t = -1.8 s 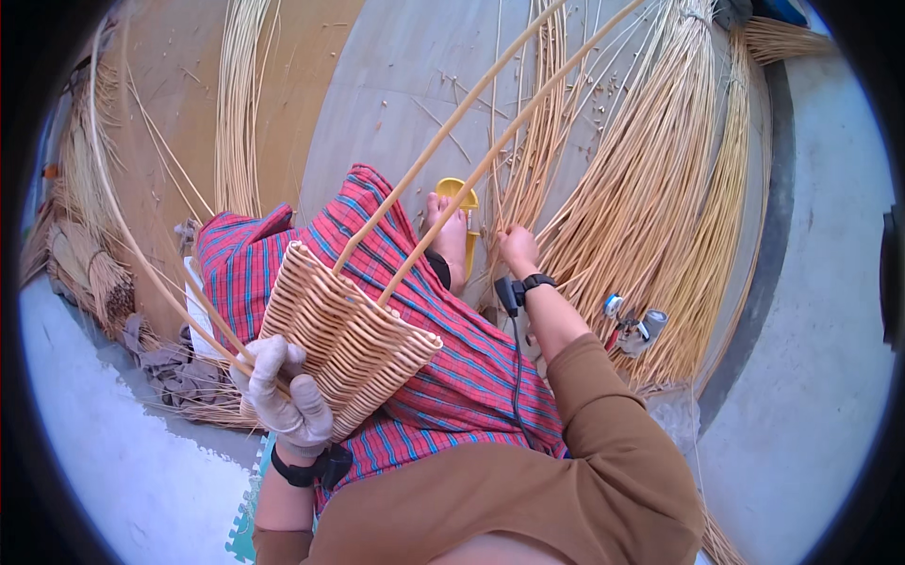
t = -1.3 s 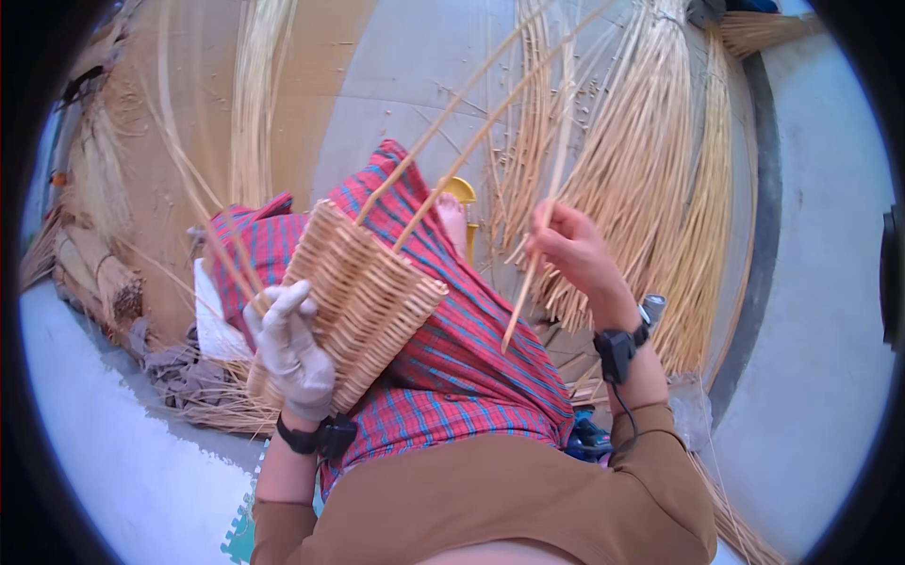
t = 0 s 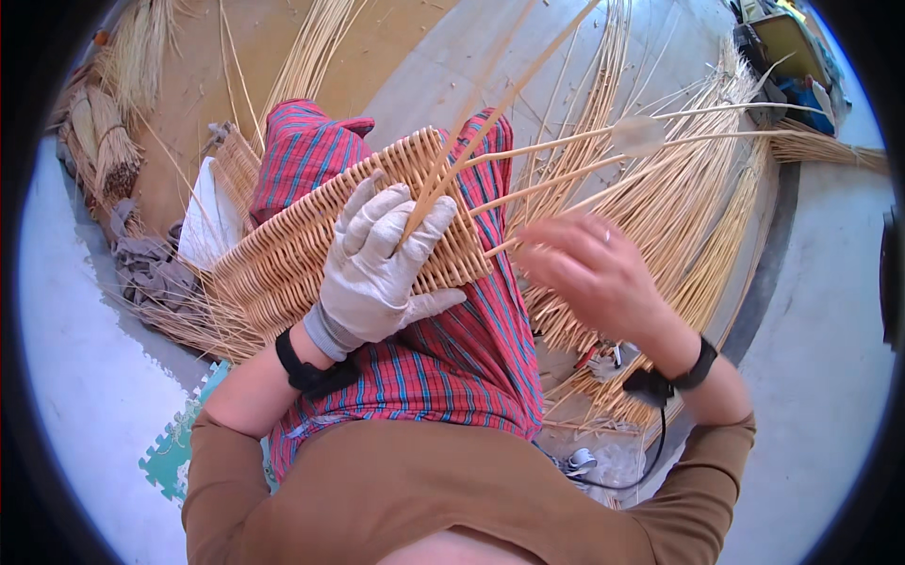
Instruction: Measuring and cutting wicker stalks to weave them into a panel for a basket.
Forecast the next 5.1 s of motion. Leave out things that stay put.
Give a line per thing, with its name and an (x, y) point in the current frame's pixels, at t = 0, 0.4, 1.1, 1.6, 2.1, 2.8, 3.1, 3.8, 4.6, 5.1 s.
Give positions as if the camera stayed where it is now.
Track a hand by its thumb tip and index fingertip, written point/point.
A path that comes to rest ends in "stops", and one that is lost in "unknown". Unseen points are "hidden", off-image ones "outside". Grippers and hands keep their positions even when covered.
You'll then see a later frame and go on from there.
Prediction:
woven wicker panel: (342, 240) (343, 236) (340, 248) (454, 320) (416, 296) (351, 301) (355, 295) (344, 300) (359, 271) (356, 259)
knife with wooden handle: hidden hidden hidden (529, 338) (548, 337) (585, 334) (708, 543) (620, 413) (526, 293) (515, 280)
small bunch of wicker stalks: (481, 106) (462, 101) (460, 103) (582, 179) (664, 249) outside outside outside (479, 12) (457, 31)
single wicker stalk: (622, 186) (641, 203) (617, 316) (623, 242) (684, 183) (557, 60) (562, 49) (558, 31) (534, 40) (527, 59)
left hand: (455, 297)/(446, 204) (457, 291)/(431, 180) (457, 290)/(432, 181) (471, 250)/(518, 233) (471, 236)/(524, 245) (336, 123)/(366, 97) (410, 188)/(440, 170) (375, 173)/(415, 167) (407, 159)/(444, 133) (399, 152)/(430, 126)
right hand: (535, 270)/(531, 249) (571, 251)/(564, 248) (484, 271)/(494, 268) (523, 347)/(526, 347) (495, 324)/(500, 322) (577, 346)/(569, 353) (696, 526)/(701, 504) unknown

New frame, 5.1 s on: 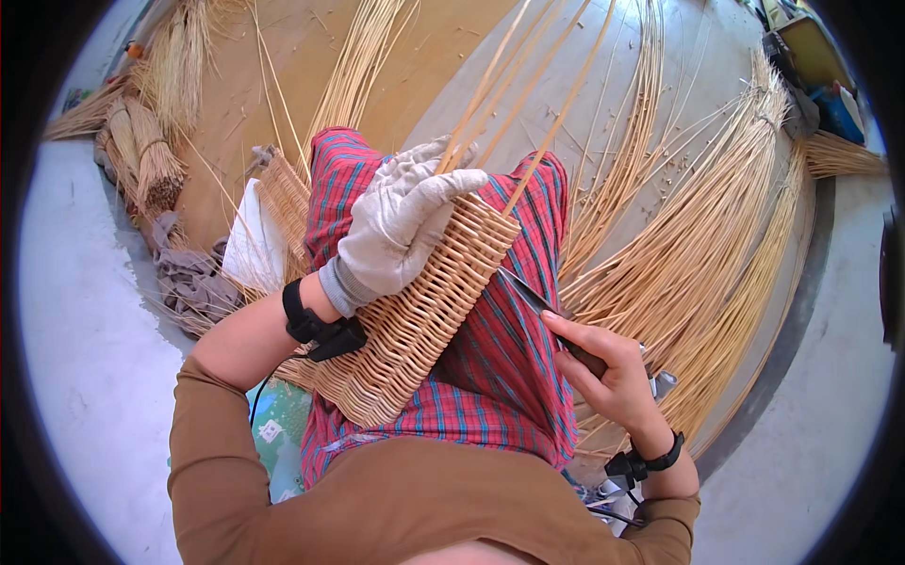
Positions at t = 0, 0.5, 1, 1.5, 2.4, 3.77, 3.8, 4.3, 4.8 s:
woven wicker panel: (403, 304) (403, 303) (402, 302) (395, 293) (408, 274) (415, 280) (415, 283) (410, 286) (404, 300)
knife with wooden handle: (554, 322) (547, 328) (560, 324) (566, 305) (554, 297) (537, 306) (538, 307) (541, 302) (547, 293)
small bunch of wicker stalks: (495, 78) (499, 96) (494, 98) (498, 97) (485, 105) (486, 85) (486, 84) (501, 67) (495, 54)
single wicker stalk: (566, 106) (560, 115) (561, 112) (574, 105) (566, 102) (540, 92) (540, 90) (557, 72) (555, 80)
single wicker stalk: hidden hidden hidden hidden hidden (626, 122) (626, 122) (634, 147) (742, 294)
left hand: (444, 202)/(473, 175) (458, 210)/(486, 191) (457, 211)/(475, 189) (464, 234)/(492, 199) (468, 233)/(496, 196) (407, 254)/(437, 217) (404, 252)/(438, 218) (399, 248)/(441, 214) (412, 244)/(444, 204)
right hand: (561, 358)/(549, 317) (560, 359)/(542, 320) (572, 354)/(554, 316) (591, 334)/(551, 299) (564, 336)/(532, 288) (554, 247)/(563, 236) (553, 245)/(562, 235) (582, 242)/(568, 248) (633, 269)/(646, 263)

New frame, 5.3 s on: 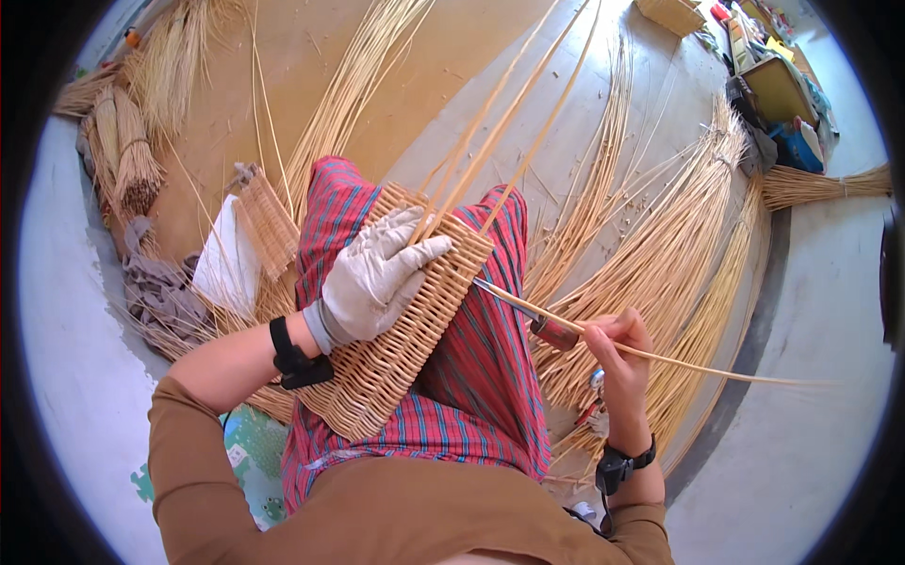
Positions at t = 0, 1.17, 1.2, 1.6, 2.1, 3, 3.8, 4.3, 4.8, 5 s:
woven wicker panel: (393, 311) (385, 321) (384, 317) (388, 327) (400, 313) (401, 309) (408, 296) (407, 308) (395, 292) (403, 285)
knife with wooden handle: (529, 314) (549, 301) (551, 292) (564, 339) (525, 381) (518, 360) (507, 342) (517, 338) (500, 350) (505, 346)
small bunch of wicker stalks: (488, 127) (539, 102) (542, 84) (521, 107) (505, 131) (493, 157) (504, 162) (474, 149) (458, 134) (468, 128)
single wicker stalk: (549, 124) (573, 109) (570, 115) (557, 112) (566, 136) (551, 151) (544, 151) (523, 140) (500, 130) (508, 125)
single wicker stalk: (636, 352) (615, 466) (619, 457) (561, 429) (635, 372) (610, 345) (576, 313) (645, 320) (647, 304) (649, 298)
left hand: (412, 271)/(443, 239) (450, 307)/(467, 256) (451, 307)/(466, 256) (452, 311)/(466, 264) (450, 338)/(469, 250) (446, 338)/(469, 254) (441, 340)/(468, 252) (415, 341)/(429, 262) (404, 345)/(415, 274) (409, 337)/(422, 267)
right hand: (590, 330)/(599, 337) (550, 303)/(552, 284) (561, 298)/(562, 281) (572, 327)/(557, 300) (521, 416)/(529, 381) (525, 387)/(509, 356) (514, 361)/(493, 330) (579, 325)/(504, 306) (512, 274)/(535, 255) (530, 267)/(544, 263)

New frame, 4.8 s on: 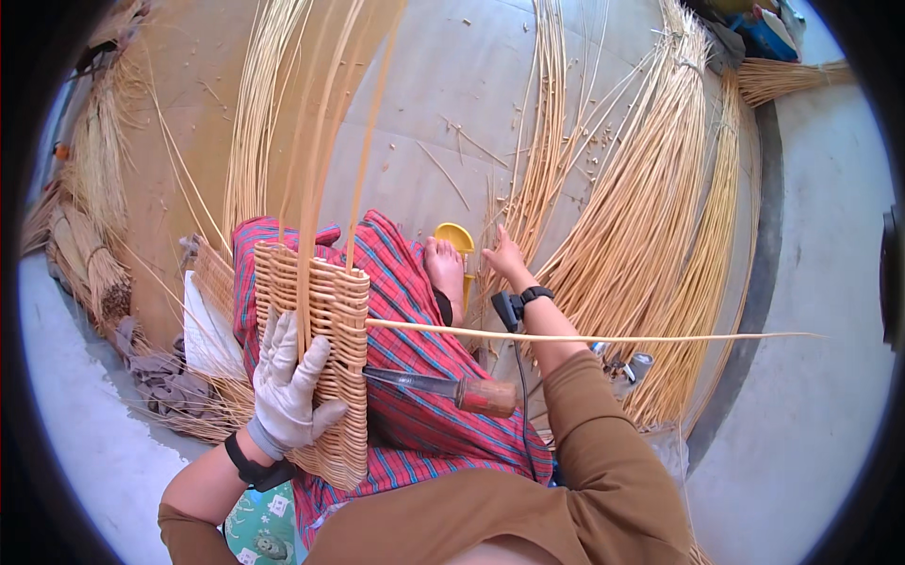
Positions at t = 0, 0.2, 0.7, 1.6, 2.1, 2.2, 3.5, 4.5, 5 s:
woven wicker panel: (314, 360) (319, 350) (333, 365) (333, 364) (332, 360) (334, 363) (327, 382) (329, 369) (328, 362)
knife with wooden handle: (445, 387) (451, 381) (466, 391) (454, 392) (446, 363) (450, 364) (494, 422) (444, 409) (427, 404)
small bunch of wicker stalks: (322, 155) (332, 144) (344, 178) (314, 191) (312, 200) (309, 201) (295, 224) (312, 246) (302, 254)
single wicker stalk: (371, 127) (380, 117) (405, 119) (390, 121) (380, 126) (379, 127) (352, 144) (369, 160) (353, 191)
single wicker stalk: (594, 339) (598, 329) (611, 361) (568, 376) (576, 367) (568, 365) (506, 365) (542, 363) (556, 336)
single wicker stalk: hidden (533, 143) (612, 384) (601, 430) (556, 353) (613, 337) (564, 419) (540, 415) (546, 387)
left hand: (346, 404)/(322, 340) (347, 395)/(326, 329) (356, 395)/(336, 334) (361, 393)/(331, 337) (363, 380)/(336, 324) (363, 381)/(335, 326) (346, 372)/(322, 329) (352, 370)/(340, 331) (342, 361)/(335, 327)
right hand: (481, 252)/(502, 223) (499, 239)/(514, 228) (608, 382)/(616, 375) (503, 399)/(497, 386) (467, 358)/(435, 349) (467, 361)/(435, 349) (516, 447)/(504, 419) (477, 429)/(436, 410) (444, 426)/(409, 398)

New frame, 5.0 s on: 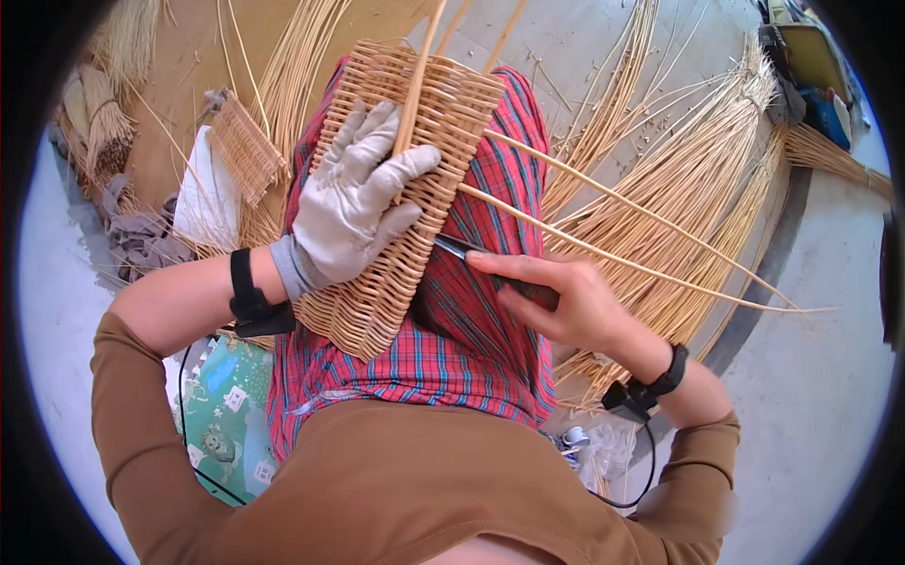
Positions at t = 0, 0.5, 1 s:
woven wicker panel: (396, 195) (378, 198) (371, 144)
knife with wooden handle: (492, 268) (486, 264) (493, 208)
small bunch of wicker stalks: (420, 71) (464, 40) (417, 3)
single wicker stalk: (506, 31) outside outside
single wicker stalk: (651, 215) (654, 226) (658, 145)
single wicker stalk: (629, 264) (634, 272) (655, 199)
left hand: (405, 203)/(431, 150) (401, 270)/(416, 188) (383, 230)/(393, 159)
right hand: (502, 298)/(475, 257) (508, 276)/(469, 259) (518, 220)/(525, 210)

